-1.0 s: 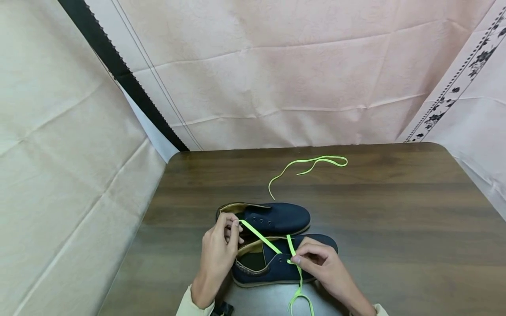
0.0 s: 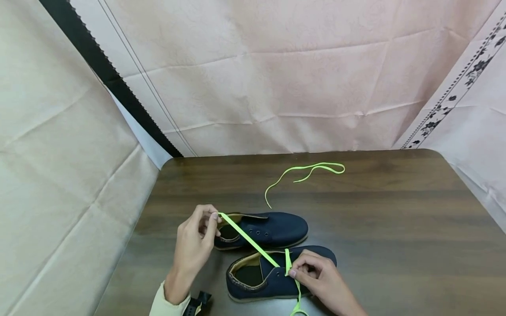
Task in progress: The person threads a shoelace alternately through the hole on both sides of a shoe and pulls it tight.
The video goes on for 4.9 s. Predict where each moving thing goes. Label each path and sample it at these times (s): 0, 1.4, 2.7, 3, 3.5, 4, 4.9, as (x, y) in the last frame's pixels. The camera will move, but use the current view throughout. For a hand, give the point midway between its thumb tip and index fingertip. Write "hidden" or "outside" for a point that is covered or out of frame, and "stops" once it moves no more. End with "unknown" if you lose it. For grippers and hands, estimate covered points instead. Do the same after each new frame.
neon green shoelace: (288, 262) (287, 260) (287, 256) (288, 259) (288, 256) (298, 251) (287, 258)
left hand: (217, 215) (214, 217) (290, 275) (309, 283) (312, 288) (302, 260) (296, 239)
right hand: (288, 271) (300, 288) (317, 284) (327, 283) (327, 255) (304, 261) (294, 239)

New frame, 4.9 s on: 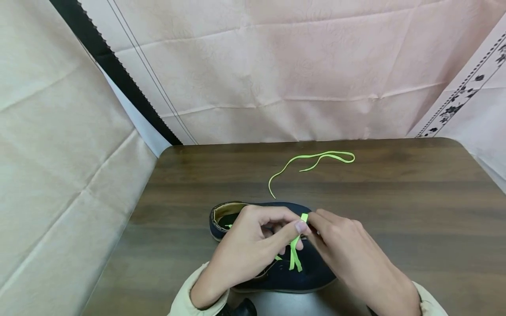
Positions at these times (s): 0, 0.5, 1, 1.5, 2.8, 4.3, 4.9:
left hand: (305, 231) (291, 222) (279, 230) (277, 246) (279, 246) (271, 252) (261, 255)
right hand: (301, 232) (291, 229) (288, 218) (286, 226) (283, 238) (282, 233) (284, 233)

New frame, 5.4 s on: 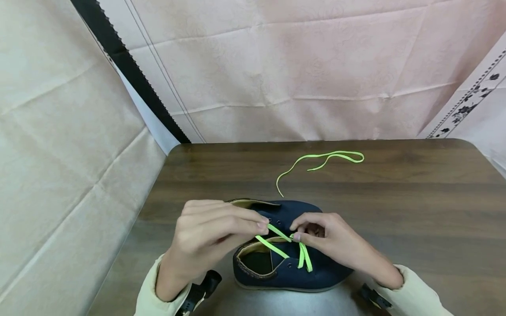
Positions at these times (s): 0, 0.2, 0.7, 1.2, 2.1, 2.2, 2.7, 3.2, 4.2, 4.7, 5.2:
neon green shoelace: (302, 252) (304, 252) (303, 252) (285, 248) (300, 248) (301, 246) (298, 252) (297, 249) (299, 254) (292, 254) (294, 255)
left hand: (261, 233) (256, 228) (244, 217) (277, 237) (293, 252) (291, 244) (290, 218) (292, 218) (282, 262) (279, 266) (275, 266)
right hand: (291, 234) (289, 236) (291, 230) (290, 255) (305, 234) (303, 236) (286, 243) unknown

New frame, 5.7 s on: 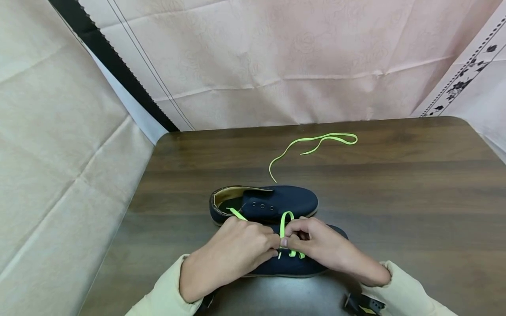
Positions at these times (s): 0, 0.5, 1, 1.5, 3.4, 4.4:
left hand: (273, 254) (274, 254) (277, 259) (277, 266) (214, 312) (259, 275)
right hand: (282, 245) (283, 246) (284, 250) (283, 257) (285, 255) (285, 240)

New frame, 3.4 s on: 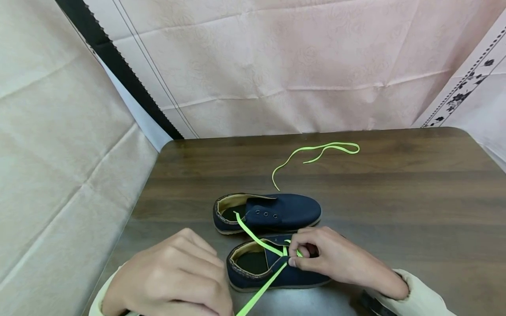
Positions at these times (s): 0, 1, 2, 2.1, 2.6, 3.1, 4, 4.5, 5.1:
neon green shoelace: (285, 253) (284, 251) (284, 251) (284, 251) (285, 266) (285, 252) (286, 246) (283, 245) (282, 257)
left hand: outside (264, 281) (229, 219) (224, 216) (256, 239) (254, 227) (274, 233) stops
right hand: (289, 262) (289, 247) (288, 233) (285, 234) (260, 240) (279, 241) (288, 252) (279, 252) (272, 248)

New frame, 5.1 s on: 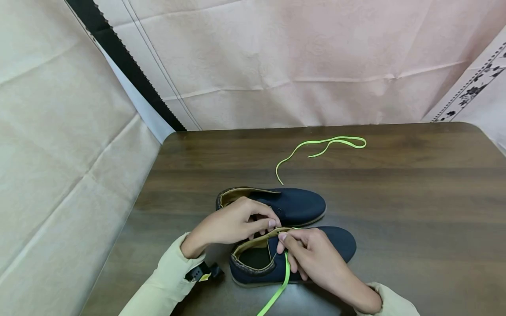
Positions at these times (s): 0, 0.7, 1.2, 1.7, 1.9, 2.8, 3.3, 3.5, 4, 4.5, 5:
neon green shoelace: (286, 254) (283, 238) (283, 237) (282, 238) (282, 238) (282, 239) (283, 240) (283, 239) (283, 240) (284, 244) (286, 247)
left hand: (275, 227) (267, 224) (258, 213) (273, 218) (269, 213) (246, 191) (232, 184) (229, 185) (230, 224) (241, 244) (237, 251)
right hand: (276, 244) (284, 248) (286, 241) (285, 240) (285, 241) (286, 232) (289, 231) (289, 231) (305, 234) (312, 253) (324, 253)

